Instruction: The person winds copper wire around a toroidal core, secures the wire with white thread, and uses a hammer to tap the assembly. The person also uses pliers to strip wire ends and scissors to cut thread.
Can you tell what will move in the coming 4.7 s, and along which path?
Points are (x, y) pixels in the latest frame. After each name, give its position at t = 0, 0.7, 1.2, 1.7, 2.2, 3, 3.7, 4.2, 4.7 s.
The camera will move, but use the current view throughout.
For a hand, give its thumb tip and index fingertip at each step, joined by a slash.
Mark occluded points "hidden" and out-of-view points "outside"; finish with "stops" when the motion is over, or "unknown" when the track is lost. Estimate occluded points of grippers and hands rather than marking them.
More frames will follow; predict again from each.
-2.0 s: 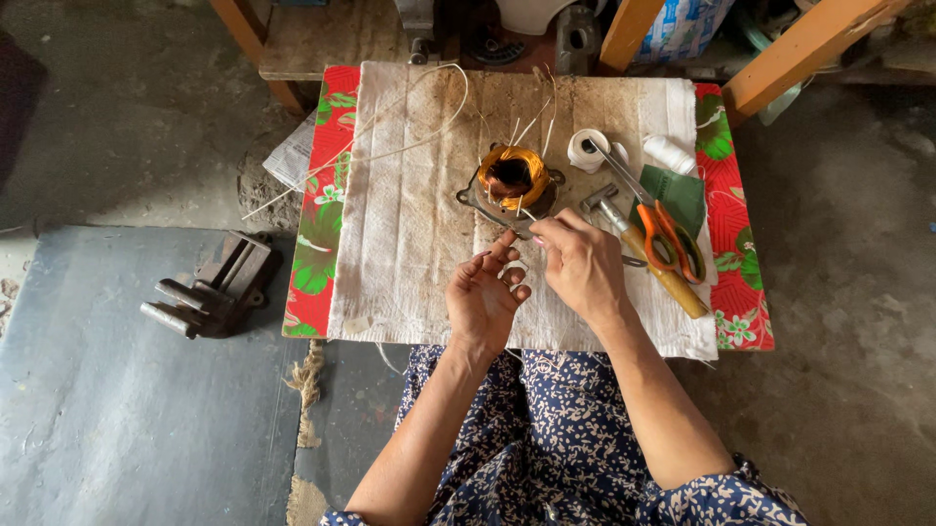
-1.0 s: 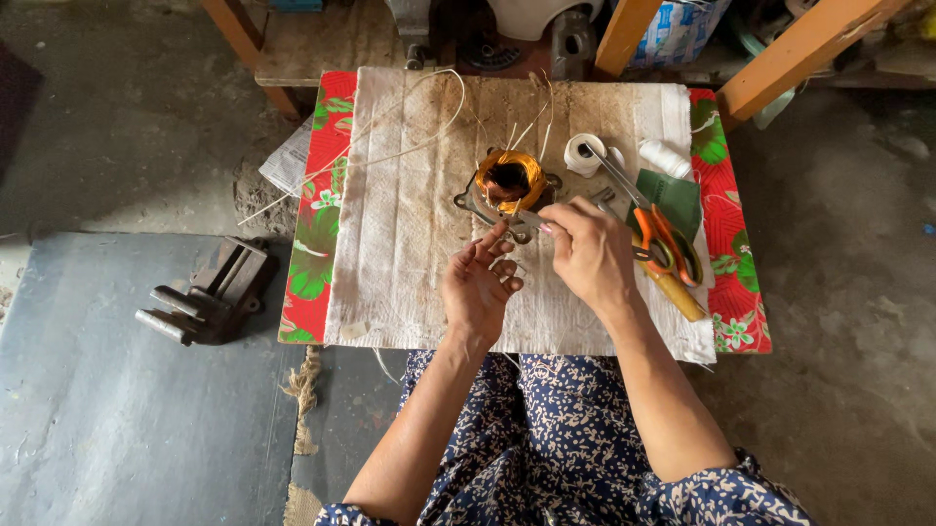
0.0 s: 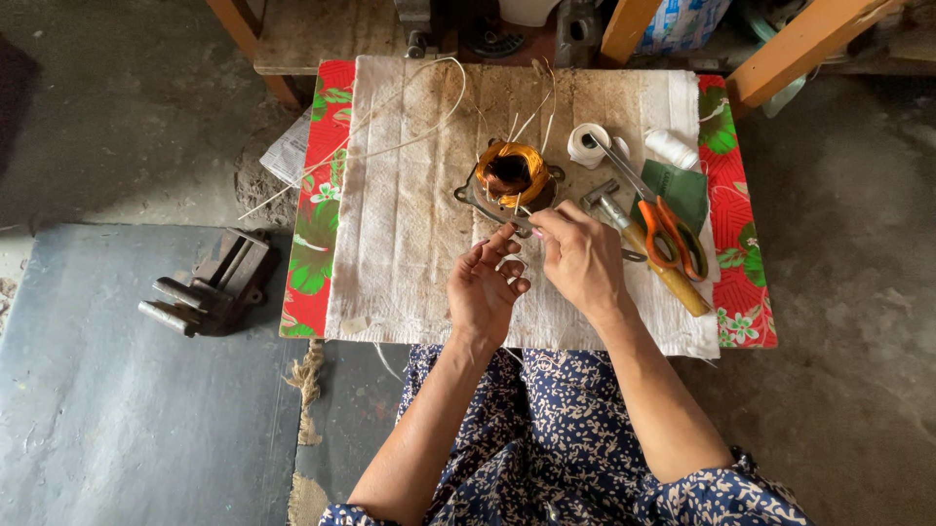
flat grey metal blade: (579, 240) (578, 256) (626, 253) (580, 231) (579, 234) (577, 259) (615, 239) (610, 248) (610, 248)
left hand: (477, 247)/(511, 226) (474, 264)/(509, 246) (459, 262)/(494, 243) (478, 241)/(511, 219) (477, 243)/(511, 224) (476, 265)/(508, 248) (479, 238)/(503, 235) (515, 225)/(517, 233) (526, 205)/(527, 208)
right hand: (545, 232)/(534, 218) (547, 251)/(533, 234) (579, 231)/(574, 222) (545, 221)/(536, 210) (545, 226)/(532, 213) (543, 254)/(531, 240) (590, 224)/(595, 204) (574, 209)/(579, 189) (530, 200)/(534, 189)

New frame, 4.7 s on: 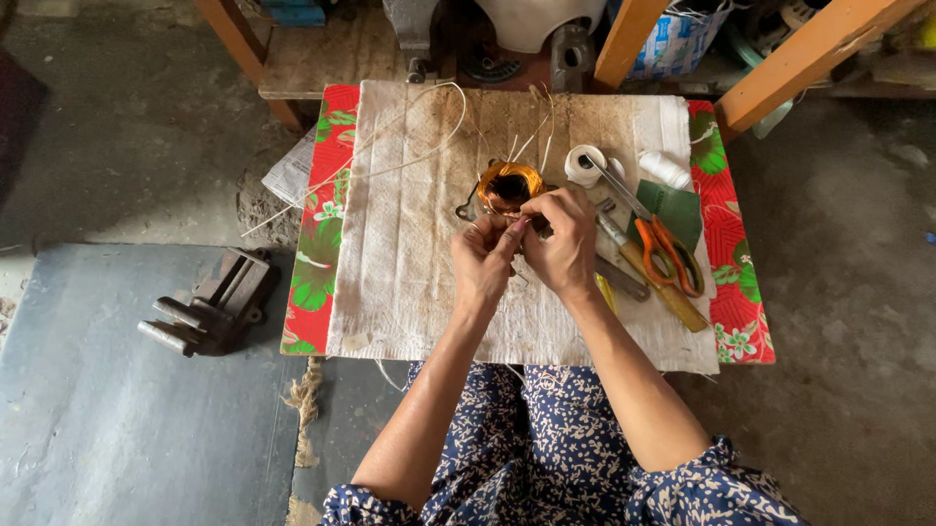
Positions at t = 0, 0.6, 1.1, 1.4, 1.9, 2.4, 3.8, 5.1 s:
left hand: (521, 222)/(522, 226) (522, 214)/(523, 222) (502, 252)/(490, 242) (488, 226)/(497, 233) (498, 231)/(504, 231) (503, 242)/(507, 239) (498, 242)/(506, 238) (498, 232)/(507, 230)
right hand: (525, 218)/(529, 207) (528, 208)/(530, 202) (524, 226)/(537, 197) (543, 246)/(552, 226) (519, 254)/(537, 230) (517, 257)/(526, 244) (512, 256)/(526, 239) (508, 247)/(514, 237)

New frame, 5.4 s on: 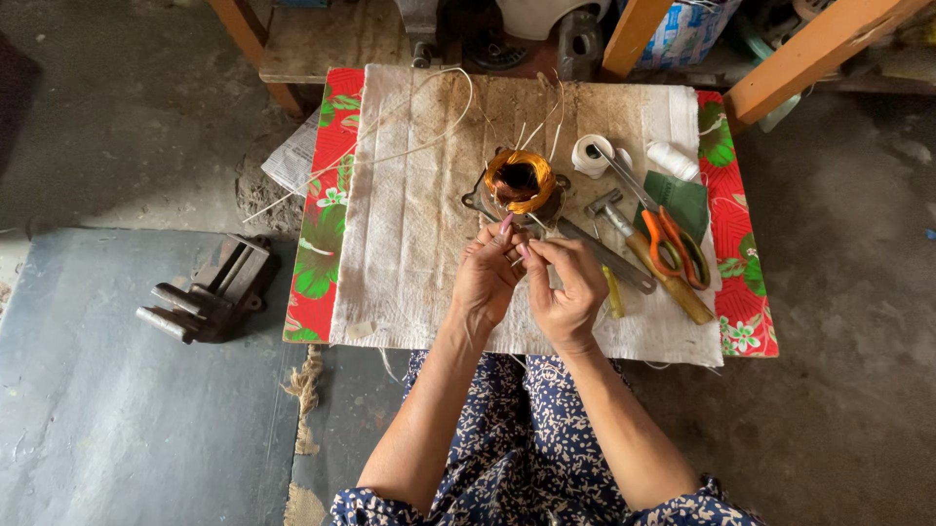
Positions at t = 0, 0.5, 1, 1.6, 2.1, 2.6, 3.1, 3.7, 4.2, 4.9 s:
left hand: (502, 228)/(510, 222) (503, 233)/(510, 228) (498, 237)/(505, 234) (493, 243)/(502, 236) (496, 245)/(501, 241) (496, 243)/(503, 239) (503, 237)/(508, 236) (467, 236)/(504, 238) (518, 223)/(527, 227) (495, 226)/(526, 221)
right hand: (528, 248)/(534, 241) (533, 252)/(541, 248) (516, 260)/(532, 244) (530, 257)/(533, 248) (550, 251)/(548, 240) (531, 226)/(540, 233) (535, 238)/(543, 239) (574, 242)/(580, 233) (574, 251)/(588, 233) (568, 226)/(565, 213)

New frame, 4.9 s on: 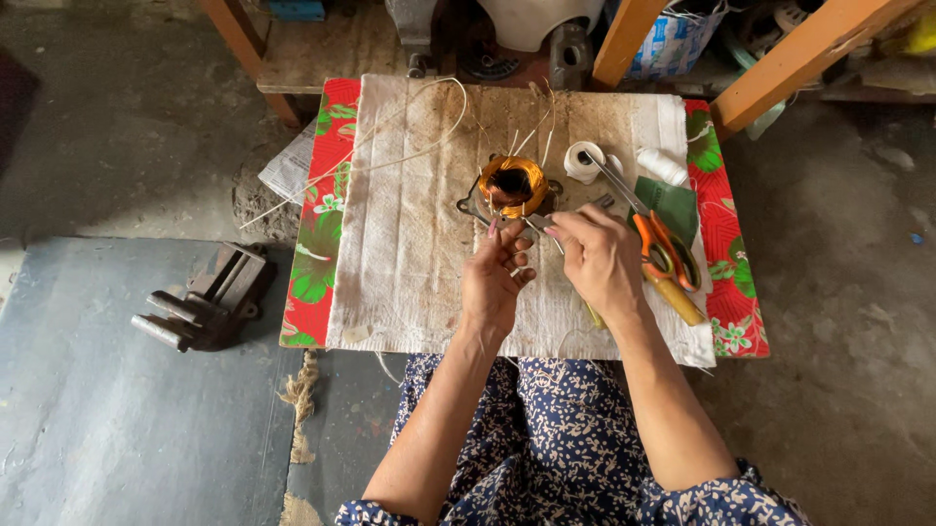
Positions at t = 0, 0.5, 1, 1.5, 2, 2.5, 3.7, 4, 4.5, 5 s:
flat grey metal blade: (588, 244) (578, 234) (579, 253) (585, 268) (582, 235) (576, 242) (582, 281) (605, 277) (573, 275) (569, 269)
left hand: (491, 231)/(521, 226) (466, 233)/(514, 225) (464, 245)/(513, 237) (458, 261)/(511, 255) (456, 228)/(518, 222) (453, 233)/(513, 228) (449, 267)/(507, 262) (458, 251)/(490, 248) (512, 221)/(499, 236) (514, 222)/(501, 242)
right hand: (561, 230)/(558, 218) (543, 226)/(538, 222) (545, 244)/(535, 238) (555, 259)/(544, 245) (550, 226)/(544, 224) (540, 230)/(538, 232) (544, 266)/(545, 268) (575, 266)/(583, 250) (537, 270)/(527, 253) (531, 245)/(533, 248)

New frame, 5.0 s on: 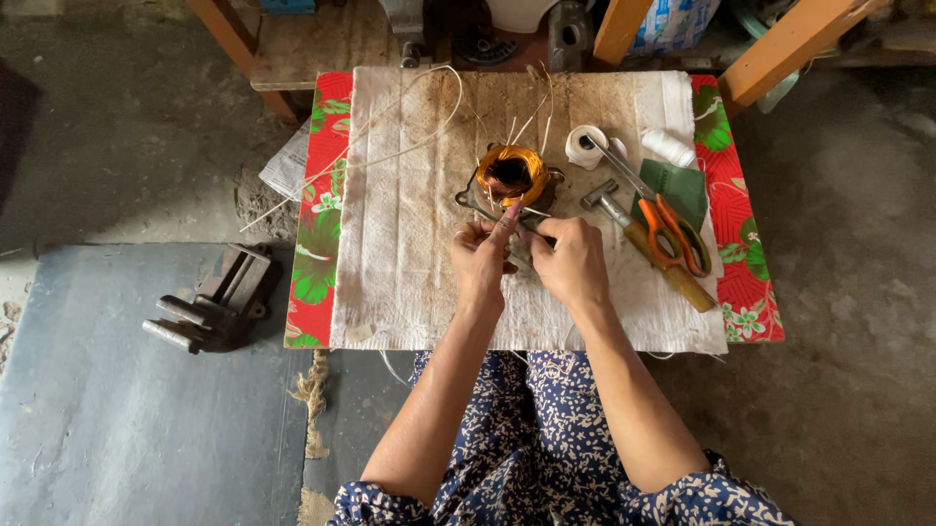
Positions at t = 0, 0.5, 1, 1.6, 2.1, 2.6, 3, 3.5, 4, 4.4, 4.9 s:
flat grey metal blade: (570, 257) (567, 255) (571, 258) (597, 290) (612, 270) stops
left hand: (513, 210)/(500, 231) (514, 208)/(498, 224) (512, 215)/(503, 235) (500, 239)/(498, 253) (504, 226)/(504, 230) (500, 225)/(505, 222) (493, 217)/(500, 221) (504, 224)/(511, 219) (508, 226)/(514, 228) stops
right hand: (531, 233)/(533, 236) (533, 232)/(532, 230) (535, 234)/(532, 230) (557, 263)/(555, 260) (538, 255)/(553, 235) (520, 243)/(528, 223) (526, 232)/(527, 228) (525, 231)/(525, 226) (527, 229)/(527, 222) (519, 238)/(524, 225) (514, 244)/(525, 229)

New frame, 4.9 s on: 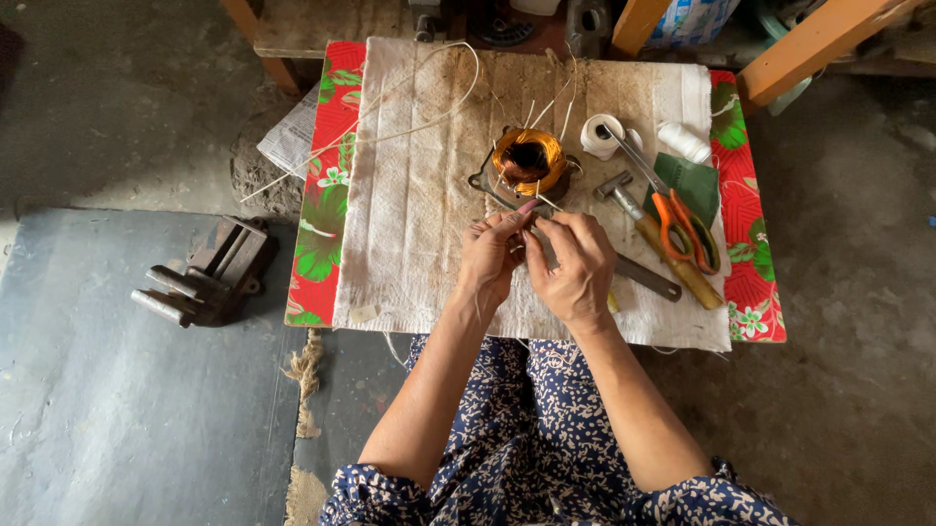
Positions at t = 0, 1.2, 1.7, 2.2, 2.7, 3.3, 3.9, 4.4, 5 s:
right hand: (531, 234)/(543, 219) (542, 215)/(538, 220) (545, 224)/(546, 211) (539, 225)/(543, 213) (540, 219)/(547, 220) (539, 217)/(545, 223) (547, 214)/(539, 230) (537, 226)/(548, 212) (542, 219)/(547, 216)

